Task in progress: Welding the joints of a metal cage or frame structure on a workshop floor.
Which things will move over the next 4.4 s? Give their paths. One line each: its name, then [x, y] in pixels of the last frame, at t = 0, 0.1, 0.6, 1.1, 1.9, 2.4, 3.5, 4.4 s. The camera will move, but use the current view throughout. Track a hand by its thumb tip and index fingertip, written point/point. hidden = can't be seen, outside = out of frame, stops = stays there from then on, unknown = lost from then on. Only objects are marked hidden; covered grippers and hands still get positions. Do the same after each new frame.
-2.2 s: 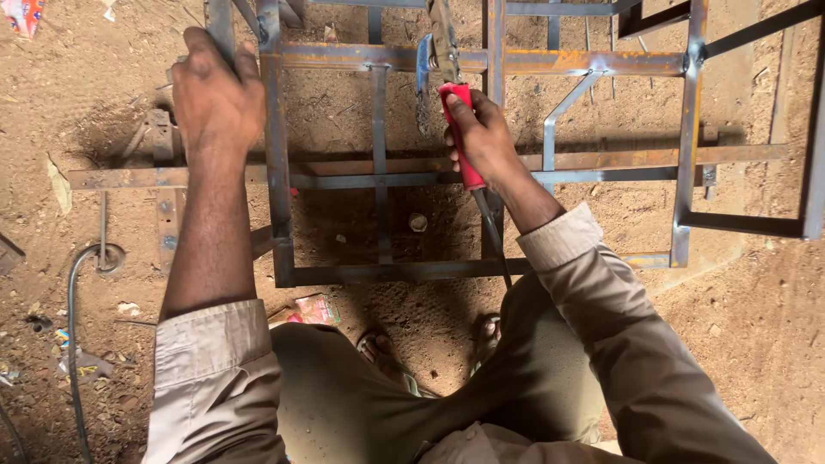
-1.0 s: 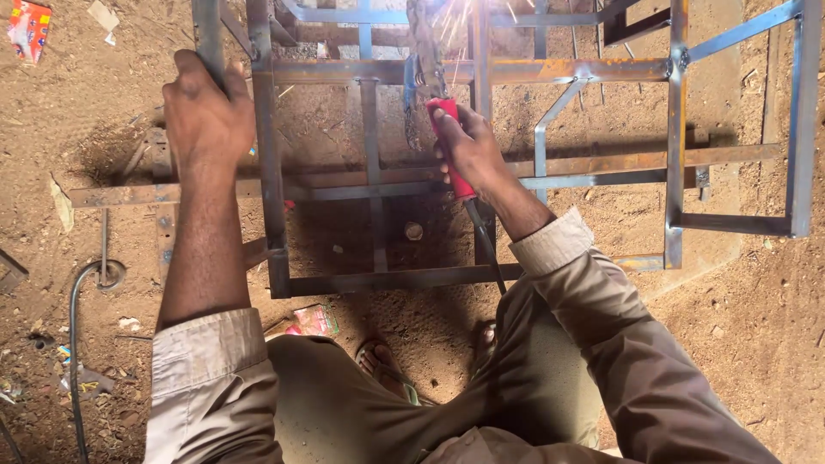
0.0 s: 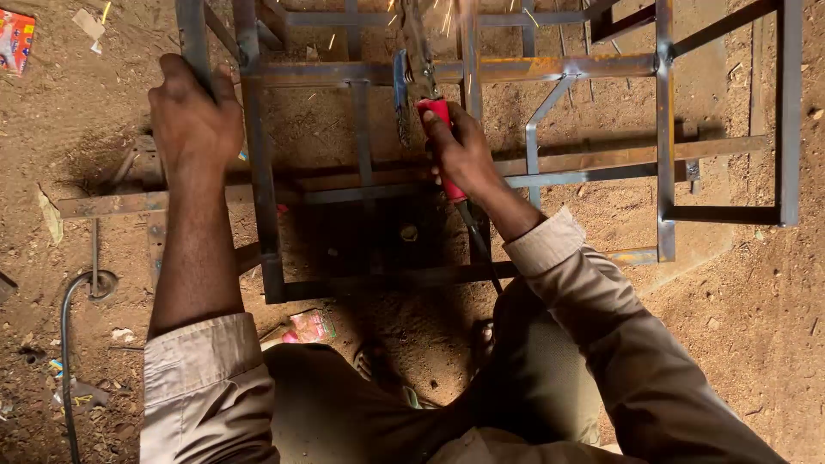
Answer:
red-handled welding electrode holder: [432, 111] [430, 110] [430, 110] [431, 110] [435, 111] [436, 110] [482, 111] [361, 194]
left hand: [224, 68]/[188, 75] [217, 70]/[195, 75] [216, 67]/[195, 74] [220, 67]/[194, 74] [219, 63]/[184, 72] [218, 64]/[189, 72] [226, 76]/[198, 73] [242, 90]/[227, 90]
right hand: [432, 115]/[421, 106] [426, 112]/[423, 109] [428, 113]/[427, 116] [427, 112]/[425, 110] [431, 113]/[424, 109] [432, 113]/[425, 112] [461, 130]/[486, 89] [361, 217]/[365, 190]

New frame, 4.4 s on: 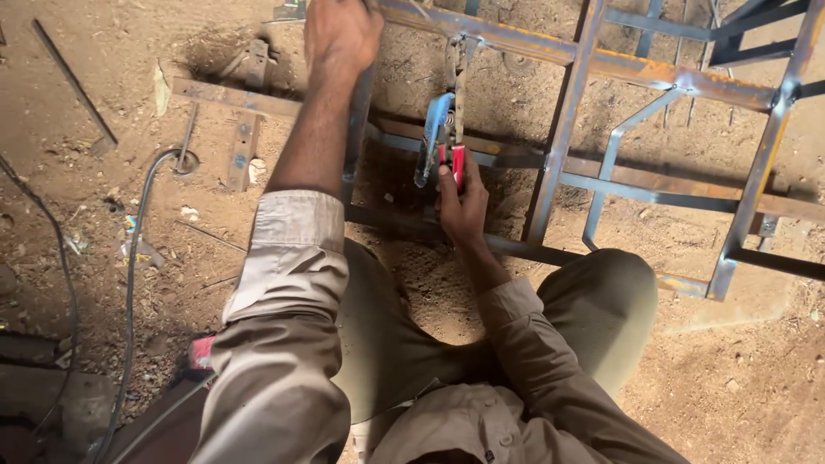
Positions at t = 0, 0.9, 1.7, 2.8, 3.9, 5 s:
left hand: [372, 12]/[357, 8] outside outside outside outside unknown

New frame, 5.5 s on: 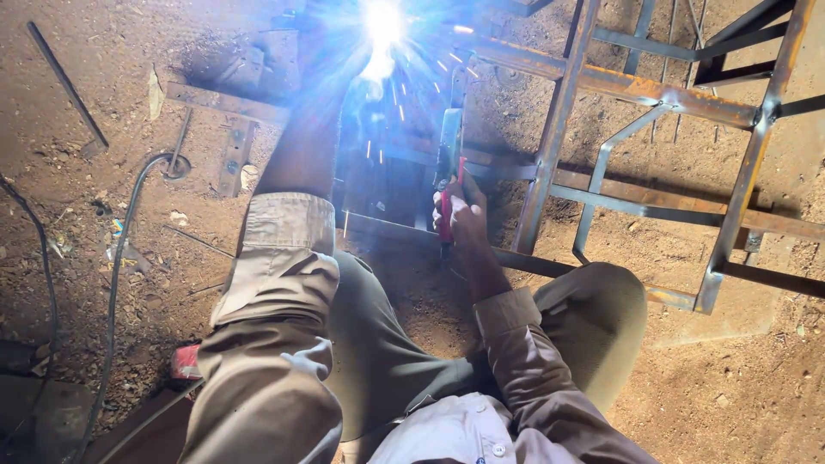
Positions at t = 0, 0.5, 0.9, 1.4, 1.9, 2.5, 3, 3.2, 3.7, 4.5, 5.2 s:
red-handled welding electrode holder: [455, 161] [455, 161] [454, 161] [453, 163] [533, 158] [514, 179] [507, 180] stops
left hand: outside outside outside outside/[353, 2] outside/[364, 10] [363, 25]/[346, 25] [361, 19]/[341, 25] [358, 21]/[341, 23] [359, 8]/[345, 18] stops
right hand: [450, 185]/[445, 170] [452, 177]/[445, 172] [451, 178]/[445, 169] [450, 180]/[445, 166] [513, 189]/[526, 165] [519, 194]/[531, 183] [511, 194]/[527, 180] [510, 191]/[523, 178] [511, 196]/[518, 175] [509, 194]/[520, 184] [510, 194]/[523, 181]

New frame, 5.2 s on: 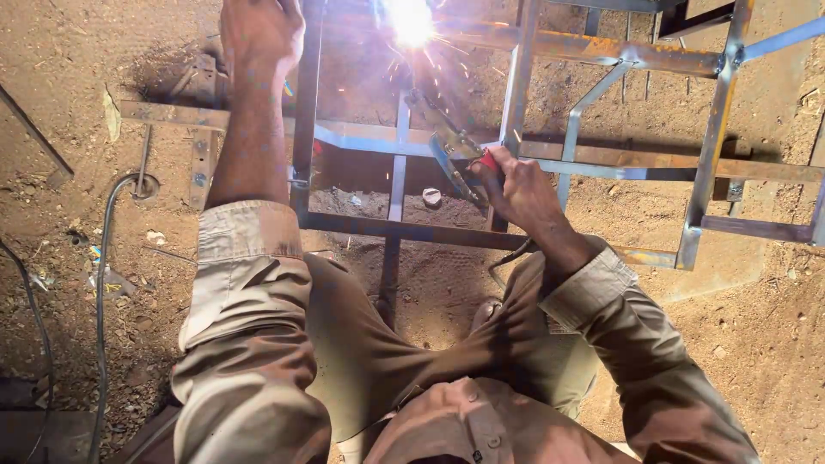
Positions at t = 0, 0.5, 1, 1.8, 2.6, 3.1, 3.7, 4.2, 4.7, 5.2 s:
red-handled welding electrode holder: [470, 152] [472, 153] [473, 152] [474, 152] [585, 132] [566, 133] stops
left hand: outside/[276, 6] outside/[269, 6] outside/[267, 7] outside/[262, 5] outside outside outside outside outside outside
right hand: [474, 165]/[487, 150] [478, 165]/[489, 153] [479, 166]/[491, 154] [477, 165]/[486, 154] [608, 130]/[568, 143] [586, 130]/[557, 151] [581, 132]/[559, 156] stops

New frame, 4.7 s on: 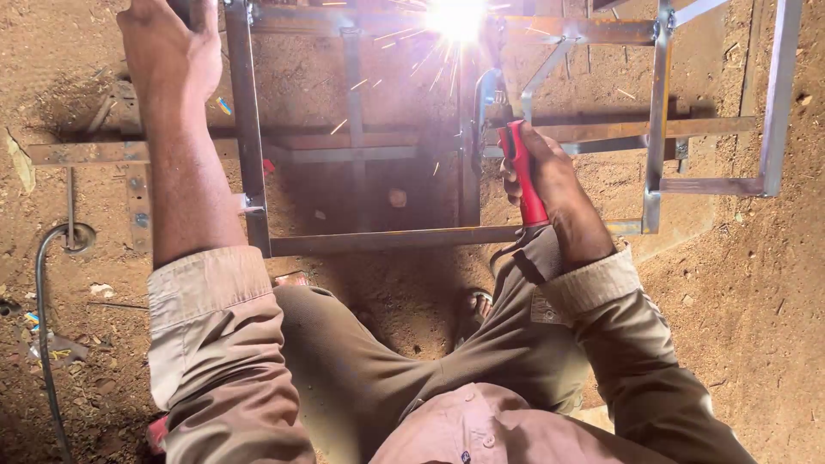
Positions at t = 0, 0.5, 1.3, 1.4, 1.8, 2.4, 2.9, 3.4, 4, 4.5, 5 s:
red-handled welding electrode holder: [511, 126] [513, 127] [514, 127] [513, 127] [513, 127] [512, 129] [511, 128] [511, 130] [507, 129] [517, 161] [662, 221]
left hand: outside/[158, 7] outside outside outside outside outside outside/[170, 1] outside outside/[171, 3] outside outside
right hand: [529, 121]/[511, 145] [529, 125]/[511, 144] [528, 123]/[509, 148] [528, 124]/[509, 145] [526, 125]/[508, 146] [525, 124]/[505, 144] [526, 123]/[509, 150] [527, 125]/[508, 149] [524, 124]/[508, 151] [517, 144]/[504, 148] [620, 238]/[640, 217]

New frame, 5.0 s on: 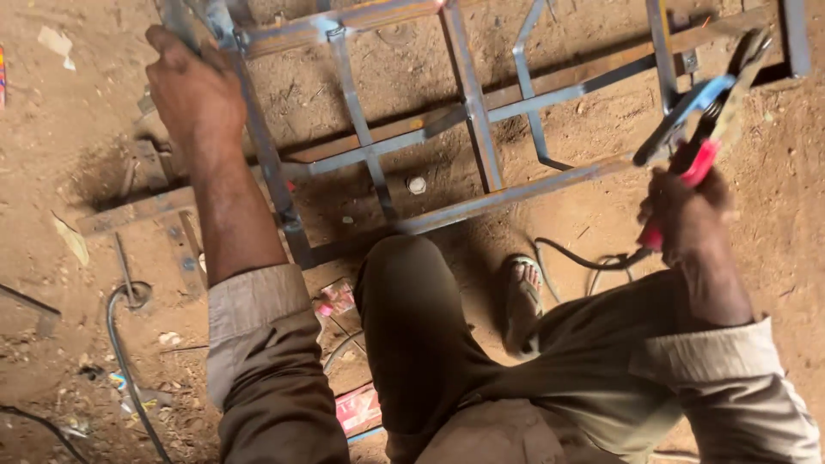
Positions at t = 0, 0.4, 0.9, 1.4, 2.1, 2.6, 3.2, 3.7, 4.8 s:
red-handled welding electrode holder: [700, 144] [631, 92] [545, 82] stops
left hand: [197, 37]/[162, 22] [191, 46]/[155, 41] [162, 50]/[152, 68] [173, 72]/[182, 95] [189, 61]/[170, 80] [187, 66]/[175, 81] [197, 75]/[156, 65] [193, 77]/[155, 68] [199, 82]/[181, 87]
right hand: [661, 172]/[676, 146] [608, 115]/[619, 104] [540, 113]/[537, 111] [542, 113]/[549, 93] [540, 115]/[544, 95] [539, 115]/[535, 101] [542, 117]/[540, 99] stops

